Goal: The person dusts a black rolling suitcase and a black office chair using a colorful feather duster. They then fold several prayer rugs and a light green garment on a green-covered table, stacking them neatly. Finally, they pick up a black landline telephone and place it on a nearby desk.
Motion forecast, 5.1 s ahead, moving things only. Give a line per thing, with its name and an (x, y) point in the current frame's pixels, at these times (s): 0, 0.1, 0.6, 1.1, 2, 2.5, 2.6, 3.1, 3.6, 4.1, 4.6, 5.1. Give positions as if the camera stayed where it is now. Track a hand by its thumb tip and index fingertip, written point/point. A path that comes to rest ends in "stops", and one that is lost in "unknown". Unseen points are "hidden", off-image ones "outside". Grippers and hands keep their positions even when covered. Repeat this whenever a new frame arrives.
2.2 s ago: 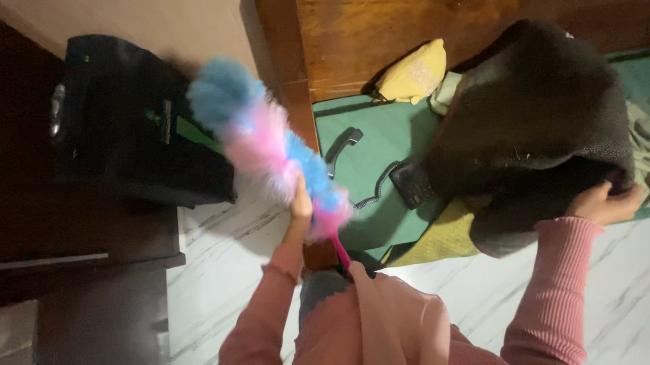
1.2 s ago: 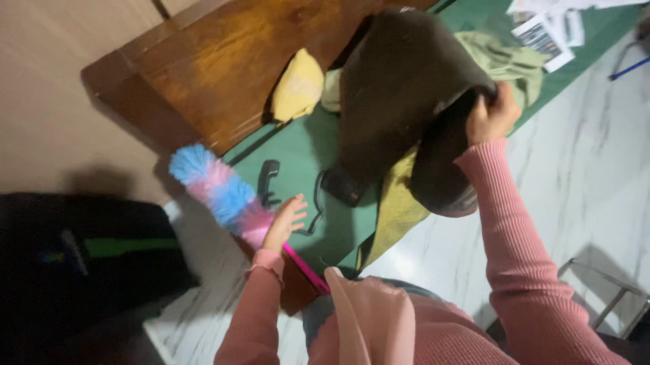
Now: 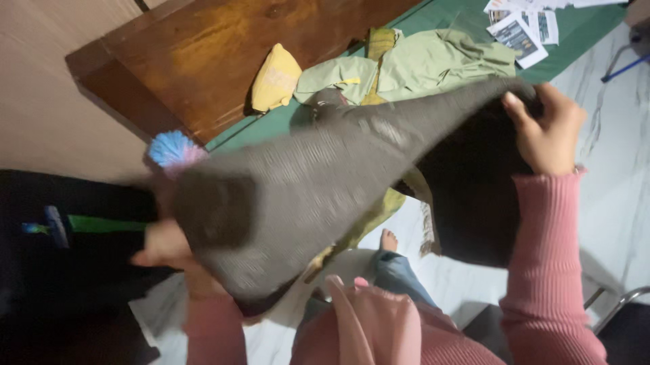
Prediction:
brown fringed prayer rug: (340, 177) (345, 158) (360, 110) (360, 105) (384, 44) (360, 55) (442, 68) (479, 127) (406, 67) (383, 125) (382, 125) (387, 114)
left hand: (220, 264)/(221, 253) (213, 255)/(210, 243) (229, 118)/(214, 107) (319, 179)/(311, 185) outside (282, 202)/(282, 195) (303, 241)/(301, 233) (366, 244)/(367, 228) (305, 105)/(290, 101) (345, 198)/(345, 201) (343, 187)/(340, 187) (333, 185)/(327, 182)
right hand: (508, 101)/(527, 108) (504, 76)/(527, 85) (484, 43)/(500, 28) (438, 128)/(442, 137) outside unknown

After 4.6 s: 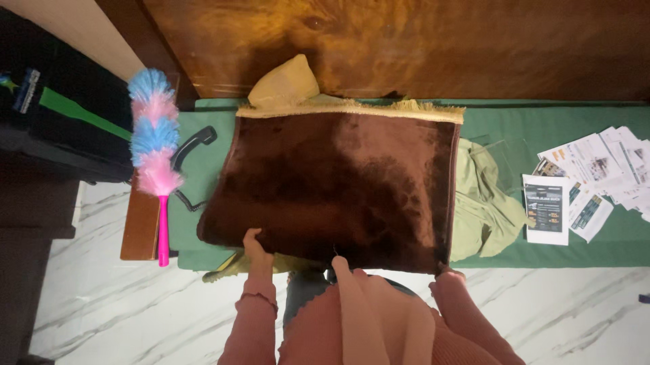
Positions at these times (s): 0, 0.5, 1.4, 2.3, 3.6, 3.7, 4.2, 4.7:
brown fringed prayer rug: (337, 188) (345, 181) (369, 176) (321, 155) (317, 161) (316, 159) (324, 156) (323, 157)
left hand: (257, 227)/(260, 223) (250, 219)/(250, 212) (111, 150)/(36, 140) (245, 181)/(246, 183) (237, 173)/(244, 176) (236, 173)/(243, 175) (244, 188)/(247, 184) (249, 197)/(248, 197)
right hand: (437, 262)/(433, 264) (482, 230)/(476, 225) (592, 110)/(593, 106) (428, 199)/(436, 197) (332, 187)/(331, 190) (334, 177)/(334, 179) (340, 164)/(340, 164) (345, 151)/(342, 150)

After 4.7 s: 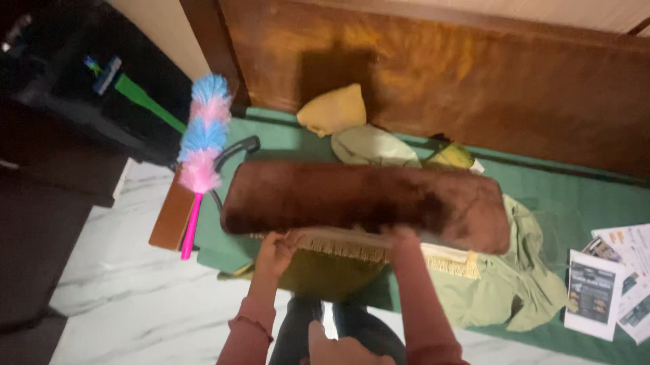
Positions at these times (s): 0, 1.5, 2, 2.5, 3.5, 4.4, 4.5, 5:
brown fringed prayer rug: (364, 205) (361, 165) (353, 188) (357, 196) (284, 169) (289, 166) (287, 163) (293, 190)
left hand: (279, 233)/(278, 232) (300, 157)/(304, 149) (278, 202)/(273, 196) (332, 254)/(339, 211) (329, 262)/(320, 241) (297, 204)/(305, 218) (295, 207)/(304, 224) (273, 232)/(286, 247)
right hand: (388, 203)/(384, 199) (374, 219)/(383, 216) (425, 247)/(416, 244) (429, 245)/(420, 239) (267, 212)/(272, 183) (313, 158)/(313, 138) (313, 156)/(317, 134) (328, 187)/(343, 194)

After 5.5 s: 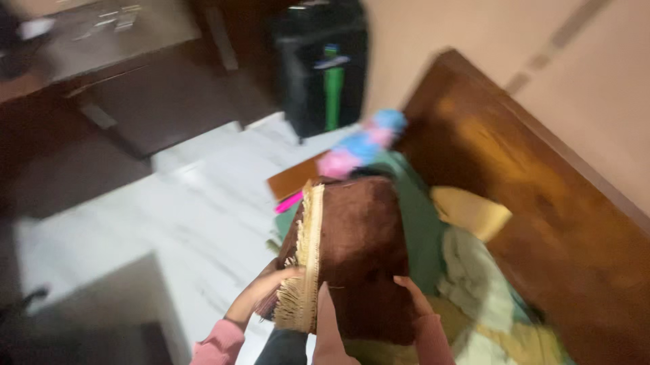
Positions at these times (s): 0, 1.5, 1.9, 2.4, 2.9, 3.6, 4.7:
brown fringed prayer rug: (350, 259) hidden hidden hidden outside hidden hidden
yellow-green patterned prayer rug: (452, 330) (452, 330) (452, 330) (452, 330) (452, 330) (452, 330) outside
left hand: (301, 268)/(301, 259) outside outside outside outside outside outside
right hand: (394, 272)/(383, 273) outside outside outside outside outside outside

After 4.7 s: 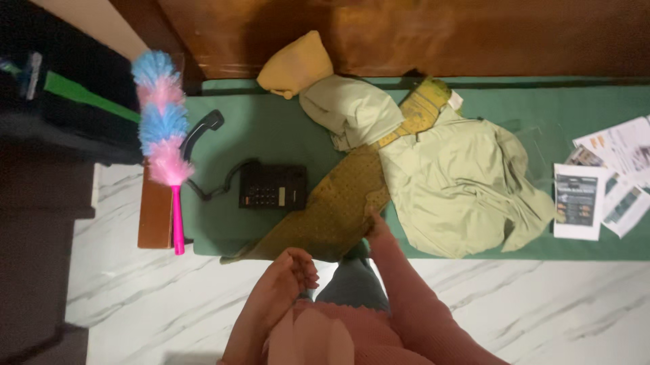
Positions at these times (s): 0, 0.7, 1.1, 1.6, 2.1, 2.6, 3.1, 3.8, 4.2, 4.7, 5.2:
yellow-green patterned prayer rug: (347, 195) (339, 217) (405, 275) (367, 258) (374, 290) (400, 239) (358, 243) (409, 253) (388, 258) (444, 207) (448, 200)
left hand: (285, 254)/(303, 258) (295, 213)/(292, 206) (350, 251)/(361, 245) (255, 237)/(268, 224) (233, 277)/(240, 250) (209, 229)/(233, 216) (277, 253)/(288, 234) (290, 269)/(307, 255) (294, 238)/(307, 230) (276, 216)/(265, 145) (261, 146)/(157, 59)
right hand: (369, 206)/(361, 209) (381, 230)/(375, 202) (395, 263)/(390, 242) (480, 216)/(479, 208) (441, 271)/(438, 261) (592, 183)/(592, 176) (468, 232)/(462, 225) (543, 197)/(517, 197) (448, 249)/(419, 222) outside outside

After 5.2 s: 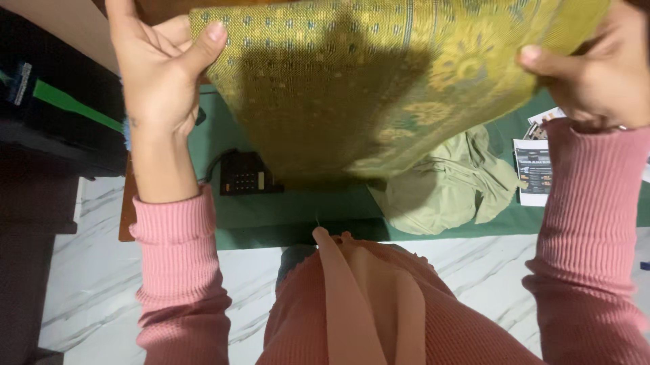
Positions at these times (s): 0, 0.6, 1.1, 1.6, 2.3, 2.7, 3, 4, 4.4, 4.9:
yellow-green patterned prayer rug: (376, 86) (382, 96) (394, 92) (362, 196) (361, 172) (362, 170) (373, 163) (353, 177) (367, 157) (359, 173)
right hand: (536, 47)/(535, 26) (567, 2)/outside (550, 164)/(552, 155) (444, 241)/(441, 240) (408, 180)/(412, 177) (402, 216)/(405, 217) (410, 193)/(422, 183) (408, 164)/(402, 153) (428, 161)/(420, 155) (400, 179)/(406, 177)

